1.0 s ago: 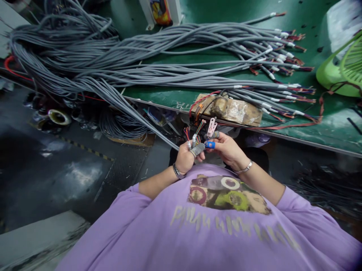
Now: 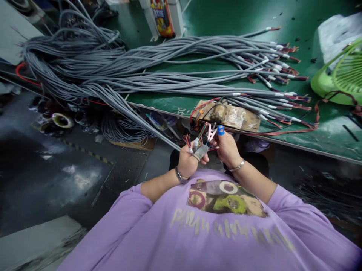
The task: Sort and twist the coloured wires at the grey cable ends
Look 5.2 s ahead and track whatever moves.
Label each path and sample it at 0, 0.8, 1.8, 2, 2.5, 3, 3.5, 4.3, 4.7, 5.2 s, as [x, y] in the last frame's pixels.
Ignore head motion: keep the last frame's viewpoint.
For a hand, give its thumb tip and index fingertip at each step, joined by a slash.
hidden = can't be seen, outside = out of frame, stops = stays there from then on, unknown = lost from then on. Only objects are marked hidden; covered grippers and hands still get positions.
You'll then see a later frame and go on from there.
grey cable bunch with coloured wire ends: [161, 136] [163, 138] [168, 141] [167, 142] [163, 139] [160, 137] [160, 135] [167, 136] stops
left hand: [208, 145]/[204, 152] [203, 150]/[200, 155] [208, 153]/[203, 161] [211, 156]/[204, 163] [205, 150]/[201, 157] [198, 147]/[196, 153] [203, 149]/[201, 154] [210, 145]/[205, 152] [209, 146]/[205, 151] [205, 150]/[201, 156]
right hand: [220, 125]/[214, 138] [223, 130]/[208, 142] [207, 146]/[208, 146] [206, 145]/[208, 147] [205, 150]/[209, 149] [215, 139]/[219, 141] [216, 125]/[210, 136] [219, 119]/[209, 132] [219, 119]/[208, 132] [222, 118]/[206, 132]

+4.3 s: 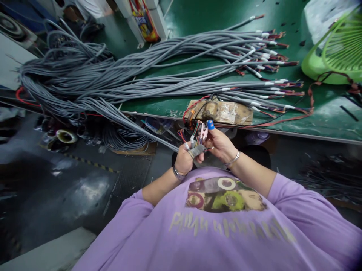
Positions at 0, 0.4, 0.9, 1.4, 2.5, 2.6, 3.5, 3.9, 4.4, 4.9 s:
grey cable bunch with coloured wire ends: [161, 141] [162, 140] [160, 141] [157, 140] [160, 144] [161, 145] [157, 144] [155, 144] [154, 142] [157, 141]
left hand: [204, 144]/[201, 152] [203, 145]/[201, 151] [199, 150]/[197, 156] [202, 144]/[198, 150] [209, 157]/[201, 160] [209, 156]/[202, 160] [195, 149]/[195, 155] [200, 153]/[197, 158] [194, 148]/[194, 153] [204, 144]/[201, 149]
right hand: [210, 117]/[203, 131] [210, 118]/[201, 131] [214, 116]/[200, 132] [210, 123]/[209, 133] [199, 150]/[202, 149] [199, 149]/[203, 148] [195, 147]/[201, 147] [199, 140]/[205, 141] [208, 133]/[204, 139] unknown

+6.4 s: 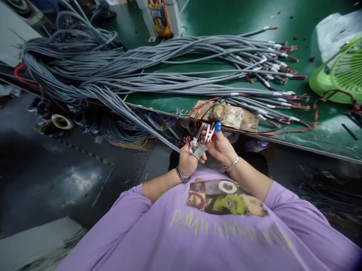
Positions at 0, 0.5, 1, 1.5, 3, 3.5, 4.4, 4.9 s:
grey cable bunch with coloured wire ends: [162, 138] [160, 137] [161, 137] [162, 137] [162, 137] [161, 136] [154, 137] [155, 140]
left hand: [206, 145]/[203, 151] [201, 150]/[200, 154] [204, 145]/[201, 148] [204, 147]/[201, 151] [204, 144]/[199, 149] [204, 145]/[199, 149] [191, 146]/[190, 151] [199, 151]/[200, 151]
right hand: [215, 120]/[207, 128] [220, 120]/[206, 130] [217, 122]/[205, 132] [213, 120]/[208, 129] [218, 121]/[208, 131] [216, 120]/[206, 130] [219, 127]/[212, 136] [214, 138]/[211, 142]

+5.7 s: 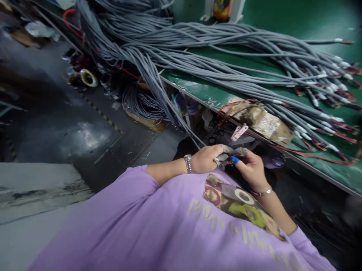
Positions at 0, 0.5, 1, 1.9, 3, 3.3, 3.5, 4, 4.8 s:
left hand: [224, 162]/[232, 155] [230, 162]/[222, 159] [226, 148]/[219, 148] [229, 152]/[219, 157] [221, 144]/[215, 148] [227, 152]/[218, 154] [223, 148]/[215, 152] [225, 151]/[215, 151] [220, 142]/[213, 145]
right hand: [230, 158]/[232, 154] [225, 148]/[226, 149] [226, 144]/[227, 146] [224, 145]/[226, 145] [223, 146]/[225, 147] [224, 142]/[224, 144] [230, 140]/[230, 142] [220, 145]/[224, 145] [223, 146]/[225, 150]

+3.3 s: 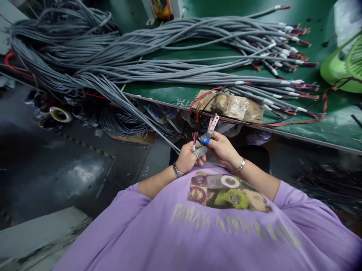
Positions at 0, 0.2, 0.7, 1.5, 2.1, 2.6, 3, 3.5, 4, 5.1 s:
left hand: [208, 148]/[202, 151] [204, 145]/[199, 150] [207, 146]/[199, 149] [200, 140]/[195, 145] [206, 147]/[198, 149] [203, 144]/[197, 147] [202, 143]/[198, 146] [200, 142]/[196, 145] [210, 139]/[203, 143] [210, 143]/[203, 148]
right hand: [201, 139]/[205, 140] [207, 135]/[210, 136] [199, 144]/[204, 141] [203, 143]/[208, 145] [199, 144]/[203, 140] [209, 135]/[208, 137] [201, 142]/[205, 141] [221, 122]/[215, 133] [218, 118]/[213, 128] [228, 110]/[208, 125]

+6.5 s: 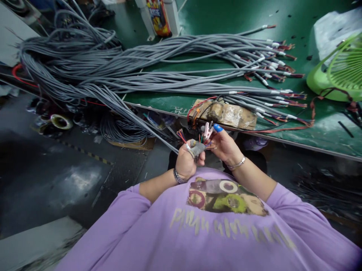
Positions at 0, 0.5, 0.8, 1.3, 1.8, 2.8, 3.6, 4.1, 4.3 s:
right hand: [213, 120]/[207, 132] [212, 118]/[203, 128] [213, 117]/[204, 128] [217, 118]/[206, 128] [216, 119]/[202, 131] [204, 144]/[203, 145] [212, 124]/[207, 135] [216, 116]/[205, 129] [219, 118]/[204, 131]

